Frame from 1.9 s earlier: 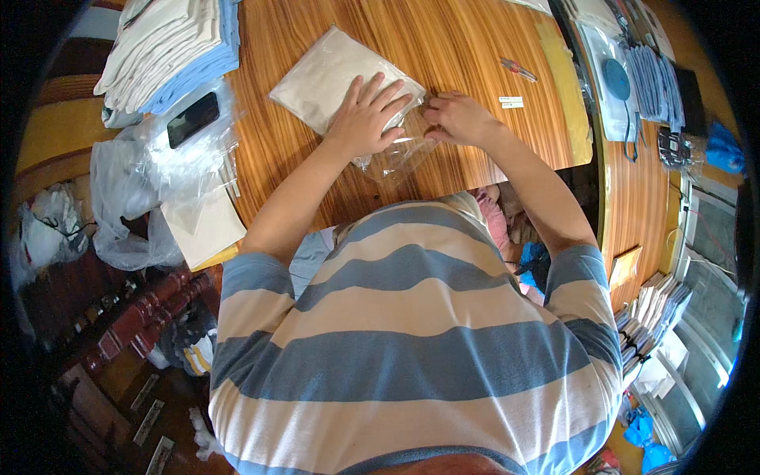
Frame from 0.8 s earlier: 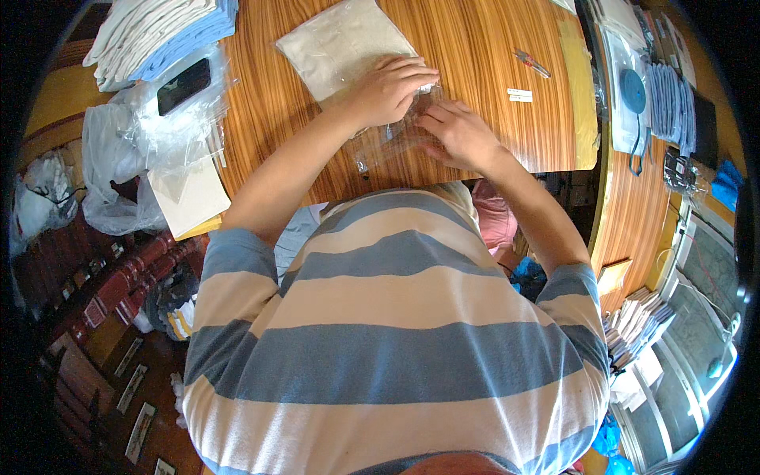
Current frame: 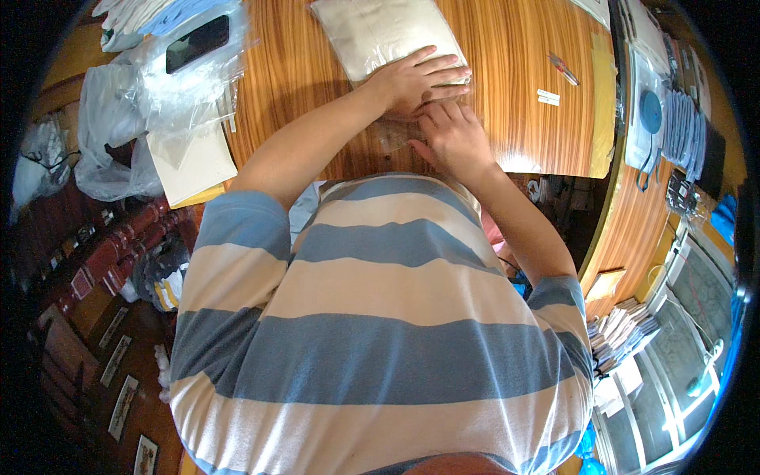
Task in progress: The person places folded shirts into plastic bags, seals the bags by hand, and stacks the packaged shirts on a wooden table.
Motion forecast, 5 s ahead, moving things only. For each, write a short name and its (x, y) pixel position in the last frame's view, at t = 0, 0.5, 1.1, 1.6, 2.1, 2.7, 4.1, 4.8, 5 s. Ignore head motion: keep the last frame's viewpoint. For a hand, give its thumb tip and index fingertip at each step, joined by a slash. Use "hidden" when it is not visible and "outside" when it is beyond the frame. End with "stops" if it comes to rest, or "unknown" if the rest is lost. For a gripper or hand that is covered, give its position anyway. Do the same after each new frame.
cream folded shirt in clear packaging: (389, 33) (392, 39) (393, 44) (402, 55) (405, 79) (408, 48) (400, 52) stops
left hand: (434, 101)/(466, 88) (443, 105)/(469, 90) (442, 110)/(469, 93) (390, 165)/(412, 126) (356, 154)/(368, 138) (356, 74)/(353, 79) (417, 75)/(404, 40) (416, 68)/(406, 33) (396, 55)/(398, 21)
right hand: (422, 139)/(423, 122) (429, 168)/(422, 153) (408, 173)/(399, 159) (469, 170)/(459, 122) (471, 140)/(471, 138) (470, 69)/(463, 81) (403, 67)/(408, 29) (397, 74)/(408, 23) (409, 104)/(411, 34)

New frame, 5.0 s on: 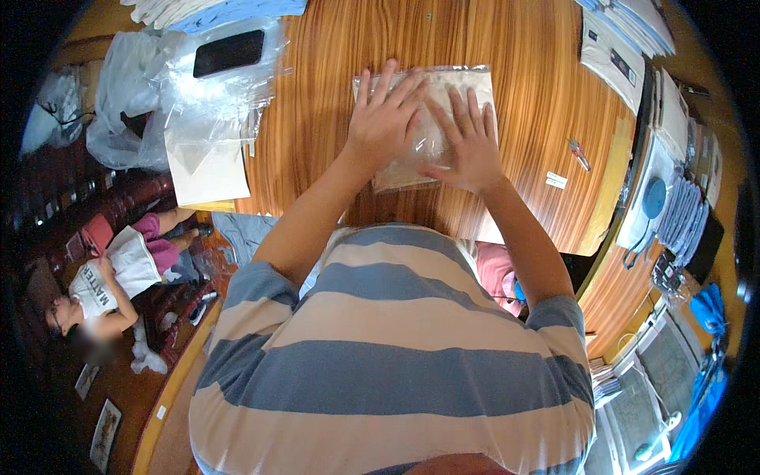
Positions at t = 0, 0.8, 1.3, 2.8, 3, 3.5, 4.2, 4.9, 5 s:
cream folded shirt in clear packaging: (426, 126) (440, 140) (439, 139) (618, 64) stops
cream folded shirt with navy tag: hidden outside outside outside outside outside (404, 106) (411, 147) (414, 147)
left hand: (421, 117)/(430, 83) (390, 138)/(390, 113) (375, 145)/(381, 131) (498, 74)/(491, 69) (353, 23)/(364, 18) outside (332, 85)/(375, 65) (357, 138)/(349, 118) (357, 137)/(348, 118)
right hand: (423, 168)/(439, 99) (492, 169)/(499, 158) (483, 179)/(499, 167) outside outside outside (478, 117)/(480, 109) (458, 157)/(461, 142) (464, 165)/(466, 152)

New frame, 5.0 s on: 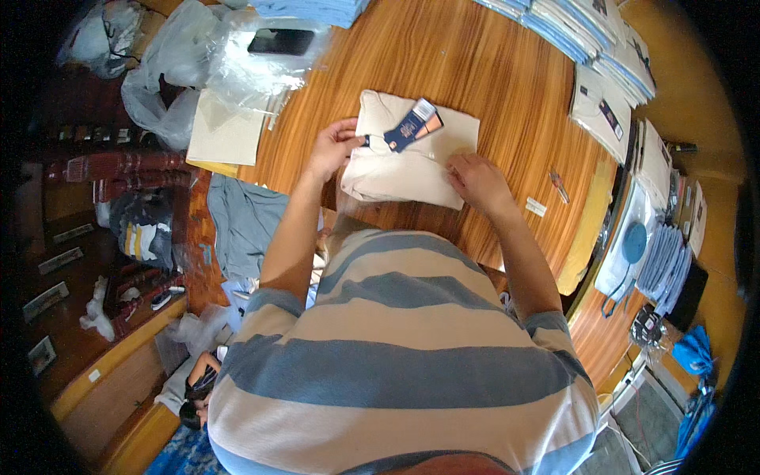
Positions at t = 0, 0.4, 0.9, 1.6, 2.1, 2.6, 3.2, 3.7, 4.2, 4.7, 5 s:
cream folded shirt with navy tag: (411, 150) (413, 152) (411, 151) (413, 154) (420, 166) (421, 166) (421, 167) (420, 168) (420, 160) (418, 169) (418, 169)
left hand: (363, 139)/(361, 123) (359, 138)/(356, 128) (363, 137)/(355, 117) (364, 145)/(361, 135) (349, 180)/(348, 180) (363, 198)/(360, 200) (366, 198)/(362, 198) (369, 201)/(361, 203) (379, 197)/(374, 201) (275, 113)/(275, 116) (274, 75)/(265, 59)
right hand: (451, 178)/(456, 168) (464, 183)/(469, 174) (370, 122)/(383, 104) (460, 199)/(468, 209) (448, 217)/(455, 222) (447, 226)/(444, 227) (394, 174)/(409, 165) (452, 187)/(472, 197) (469, 173)/(477, 174) (287, 60)/(294, 56) (287, 47)/(293, 45)

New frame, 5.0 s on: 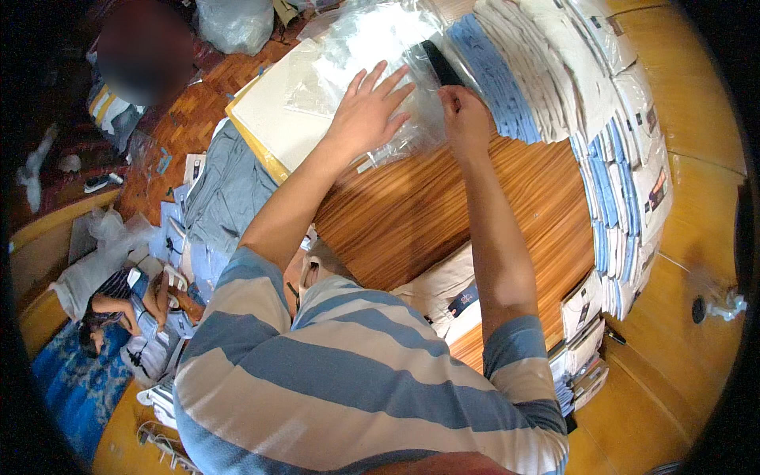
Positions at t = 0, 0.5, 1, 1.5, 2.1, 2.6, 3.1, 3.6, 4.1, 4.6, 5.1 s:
clear plastic bag: (386, 83) (395, 82) (398, 85) (444, 86) (453, 206) (517, 259) (509, 226) (502, 222) (463, 242) (446, 262) (452, 265)
left hand: (406, 111)/(412, 82) (398, 88)/(386, 54) (408, 109)/(409, 82) (411, 114)/(433, 93) (436, 142)/(505, 193) (545, 262)/(553, 274) (507, 231)/(505, 225) (481, 220)/(480, 213) (478, 216)/(478, 209) (461, 228)/(461, 224) (455, 228)/(456, 225)
right hand: (440, 92)/(443, 91) (442, 84)/(450, 106) (450, 80)/(450, 88) (510, 53)/(519, 48) (450, 300)/(459, 291) (506, 311)/(504, 298) (513, 268)/(511, 266) (502, 275)/(502, 273) (503, 274)/(504, 271) (498, 286)/(496, 282) (496, 299)/(497, 289)

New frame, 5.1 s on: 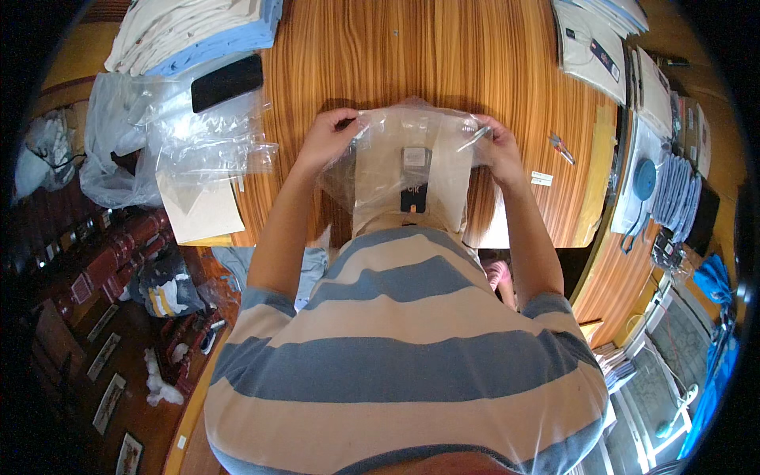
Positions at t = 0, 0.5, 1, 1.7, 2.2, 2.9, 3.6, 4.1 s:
clear plastic bag: (406, 151) (409, 148) (406, 127) (412, 133) (415, 153) (415, 158) (409, 162) (408, 160)
left hand: (360, 127)/(362, 123) (356, 159)/(358, 153) (384, 178)/(388, 161) (390, 166)/(388, 153) (381, 159)/(381, 151) (358, 189)/(365, 181) (357, 214)/(355, 218) (352, 227)/(343, 213)
right hand: (469, 137)/(465, 125) (458, 165)/(465, 161) (409, 207)/(432, 182) (404, 203)/(423, 174) (433, 168)/(439, 161) (473, 195)/(470, 183) (451, 227)/(453, 221) (449, 242)/(460, 221)

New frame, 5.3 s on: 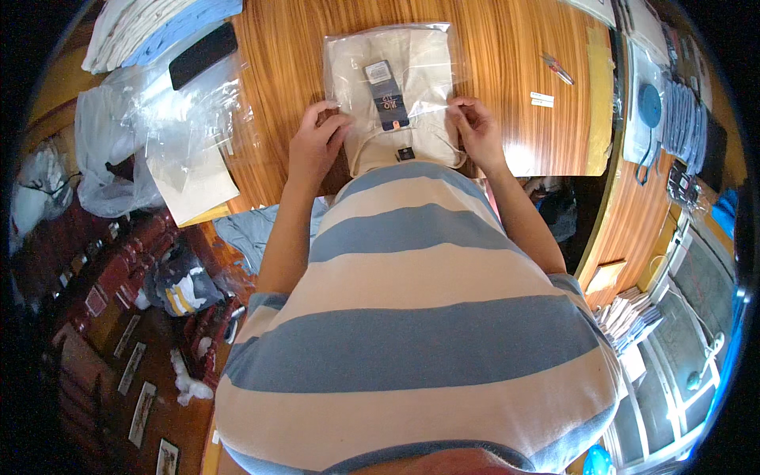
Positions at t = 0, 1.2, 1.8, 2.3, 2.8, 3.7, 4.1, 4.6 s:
cream folded shirt with navy tag: (397, 99) (363, 65) (409, 112) (417, 116) (412, 115) (405, 114) (408, 147) (354, 99)
clear plastic bag: (395, 90) (365, 68) (419, 114) (424, 119) (420, 117) (408, 118) (418, 148) (374, 98)
left hand: (345, 128)/(343, 118) (439, 144)/(443, 136) (369, 109)/(347, 73) (376, 120)/(357, 79) (386, 125)/(392, 97) (416, 181)/(433, 163) (367, 138)/(375, 116) (406, 109)/(404, 78)
right hand: (449, 112)/(451, 104) (408, 82)/(406, 99) (466, 113)/(467, 123) (461, 141)/(458, 139) (456, 130)/(471, 141) (456, 166)/(450, 174) (459, 164)/(474, 121) (467, 128)/(477, 122)

